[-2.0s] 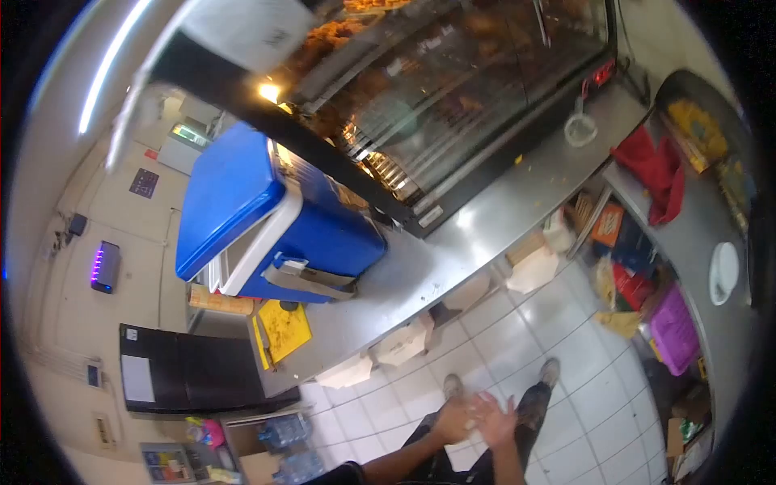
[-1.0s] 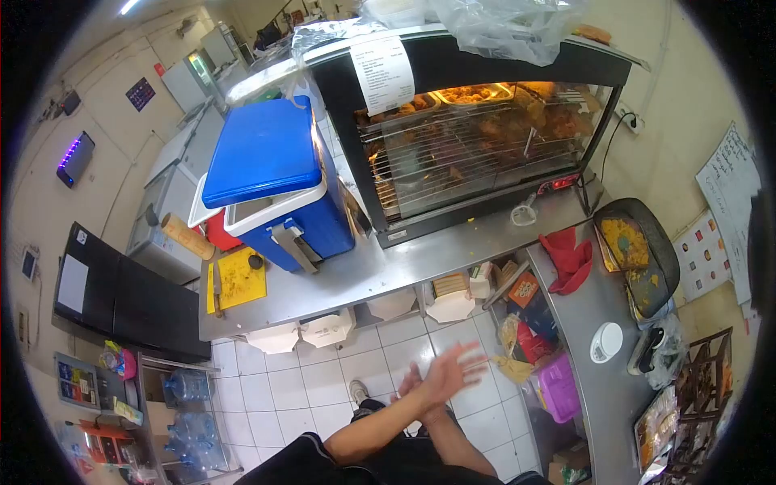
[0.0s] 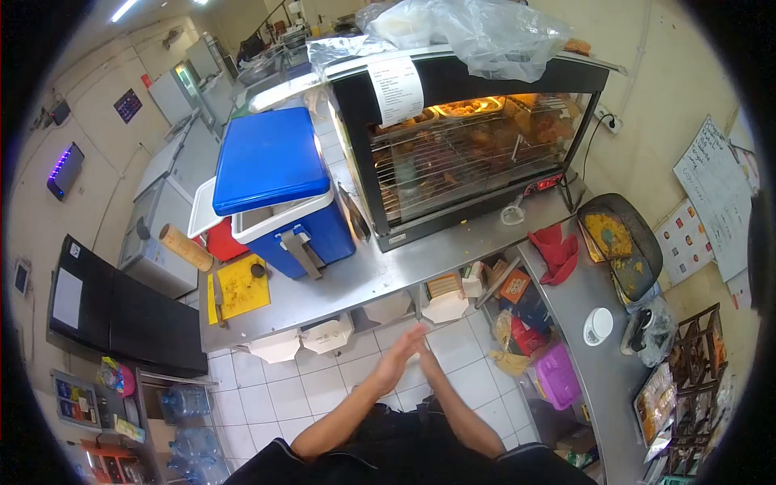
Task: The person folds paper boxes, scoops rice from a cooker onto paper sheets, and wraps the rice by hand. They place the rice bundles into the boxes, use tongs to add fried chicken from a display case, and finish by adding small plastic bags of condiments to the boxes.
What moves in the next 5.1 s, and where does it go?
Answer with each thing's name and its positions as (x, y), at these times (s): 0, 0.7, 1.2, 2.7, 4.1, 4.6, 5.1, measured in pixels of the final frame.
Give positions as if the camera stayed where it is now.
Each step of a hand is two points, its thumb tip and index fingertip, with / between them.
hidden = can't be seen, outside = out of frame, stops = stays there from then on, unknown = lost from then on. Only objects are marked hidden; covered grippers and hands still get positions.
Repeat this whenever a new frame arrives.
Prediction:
larger paper takeaway box: (388, 308) (388, 308) (388, 308) (386, 295) (343, 280) (347, 270) (346, 271)
smaller paper takeaway box: (445, 308) (445, 308) (445, 308) (445, 308) (452, 230) (432, 239) (433, 240)
left hand: (406, 336)/(422, 327) (402, 406)/(401, 406) (364, 416)/(365, 414) (368, 274)/(366, 268) (349, 308)/(309, 291) (355, 293)/(323, 286) (379, 271)/(366, 268)
right hand: (417, 340)/(410, 340) (408, 394)/(391, 395) (388, 435)/(388, 437) (383, 279)/(382, 281) (442, 261)/(438, 254) (436, 263)/(433, 253) (385, 258)/(386, 258)

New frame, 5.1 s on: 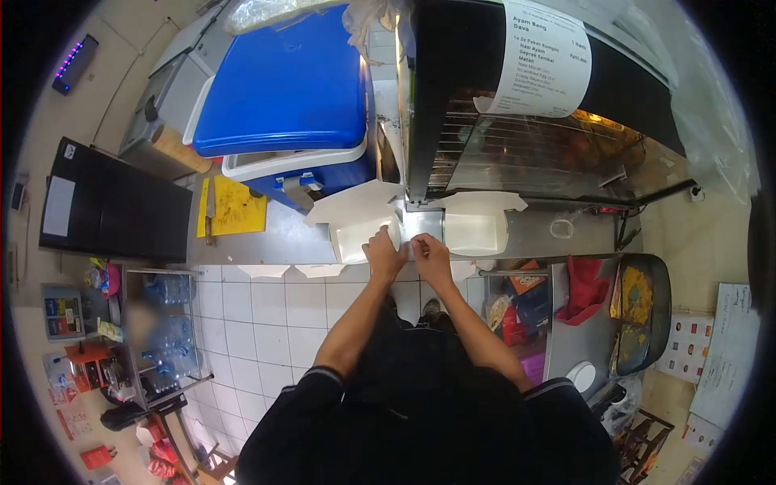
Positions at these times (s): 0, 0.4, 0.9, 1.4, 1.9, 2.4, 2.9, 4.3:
larger paper takeaway box: (361, 228) (362, 278) (358, 327) (362, 316) (347, 239) (361, 235) stops
left hand: (400, 242)/(386, 231) (356, 290)/(358, 284) (356, 342)/(358, 341) (365, 330)/(361, 324) (332, 262)/(325, 255) (347, 267)/(328, 258) (198, 187)/(192, 185) (178, 280)/(184, 278)
right hand: (412, 241)/(413, 240) (378, 264)/(373, 251) (355, 319)/(356, 307) (383, 343)/(368, 314) (393, 253)/(376, 241) (406, 265)/(414, 258) (373, 290)/(377, 291) (159, 270)/(168, 260)

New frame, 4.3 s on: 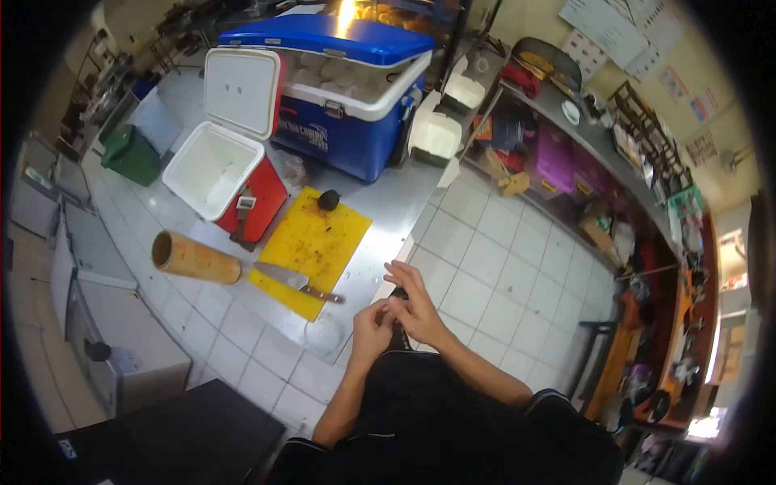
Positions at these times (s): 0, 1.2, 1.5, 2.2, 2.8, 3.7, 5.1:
left hand: (396, 310)/(397, 300) (148, 352)/(150, 354) (117, 280)/(119, 283) (126, 167)/(127, 170) (188, 94)/(191, 94) outside (335, 10)/(334, 8)
right hand: (391, 299)/(390, 267) (141, 245)/(147, 234) (274, 67)/(307, 63) (276, 82)/(306, 89) (184, 64)/(199, 51) outside outside

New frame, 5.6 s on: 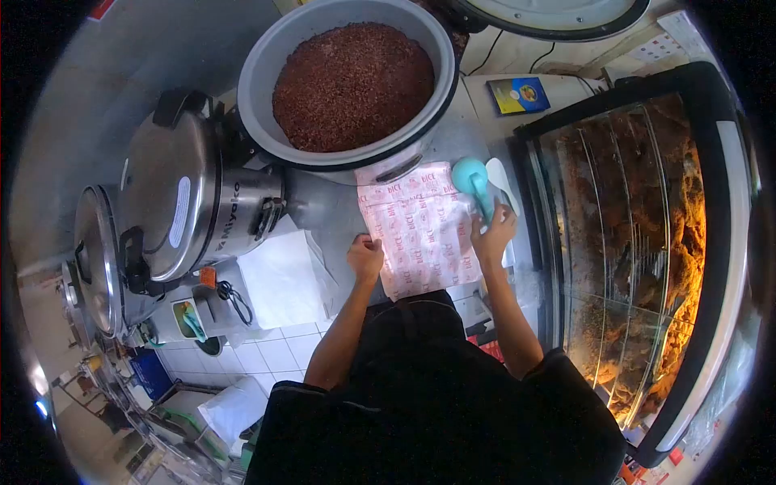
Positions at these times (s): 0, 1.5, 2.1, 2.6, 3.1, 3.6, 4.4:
teal rice scoop: (474, 184) (482, 267) (493, 259) (507, 261) (501, 269) (507, 266) (434, 63)
pink printed wrapping sheet: (422, 244) (397, 272) (408, 264) (414, 266) (409, 278) (405, 255) (399, 247)
left hand: (378, 241)/(370, 241) (366, 290)/(353, 283) (395, 245)/(396, 212) (406, 244)/(408, 222) (402, 247)/(406, 228) (377, 233)/(374, 228) (368, 258)/(345, 242)
right hand: (480, 214)/(497, 200) (464, 291)/(470, 288) (482, 278)/(485, 281) (495, 277)/(499, 278) (488, 286)/(492, 288) (496, 283)/(501, 282) (450, 118)/(456, 85)

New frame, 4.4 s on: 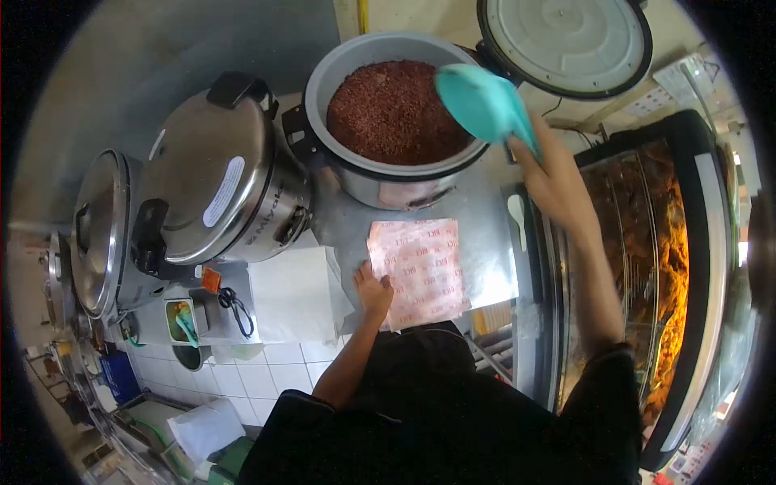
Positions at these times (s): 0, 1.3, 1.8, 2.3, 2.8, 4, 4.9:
teal rice scoop: (487, 107) (377, 143) (369, 136) (363, 128) (461, 187) (425, 272) (432, 267)
portion of red rice: hidden hidden hidden (352, 131) (453, 178) hidden (419, 273)
left hand: (387, 278)/(367, 261) (400, 198)/(341, 180) (405, 206)/(340, 180) (402, 211)/(341, 181) (400, 293)/(390, 266) (396, 306)/(392, 260) (394, 303)/(383, 267)
right hand: (517, 144)/(519, 123) (384, 146)/(391, 142) (365, 138)/(377, 137) (369, 128)/(376, 133) (493, 211)/(478, 205) (418, 299)/(435, 275) (420, 301)/(441, 279)

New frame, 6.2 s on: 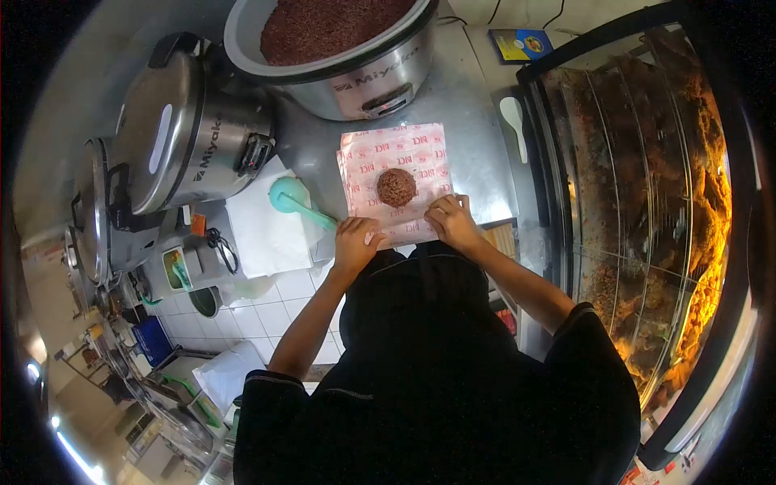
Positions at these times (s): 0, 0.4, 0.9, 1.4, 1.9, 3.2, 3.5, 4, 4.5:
pink printed wrapping sheet: (396, 186) (400, 194) (401, 197) (398, 195) (399, 185) (399, 197) stops
left hand: (376, 231)/(376, 228) (363, 227)/(363, 226) (363, 194)/(360, 201) (362, 192)/(353, 181) (403, 230)/(391, 207) (407, 223)/(405, 198) (380, 209)/(377, 196) (378, 204)/(379, 198) (372, 209)/(378, 200)
right hand: (432, 222)/(431, 218) (445, 224)/(447, 221) (446, 183)/(449, 185) (423, 162)/(428, 148) (395, 151)/(393, 146) (434, 208)/(429, 195) (419, 201)/(421, 187) (422, 197)/(417, 183) (433, 211)/(420, 199)

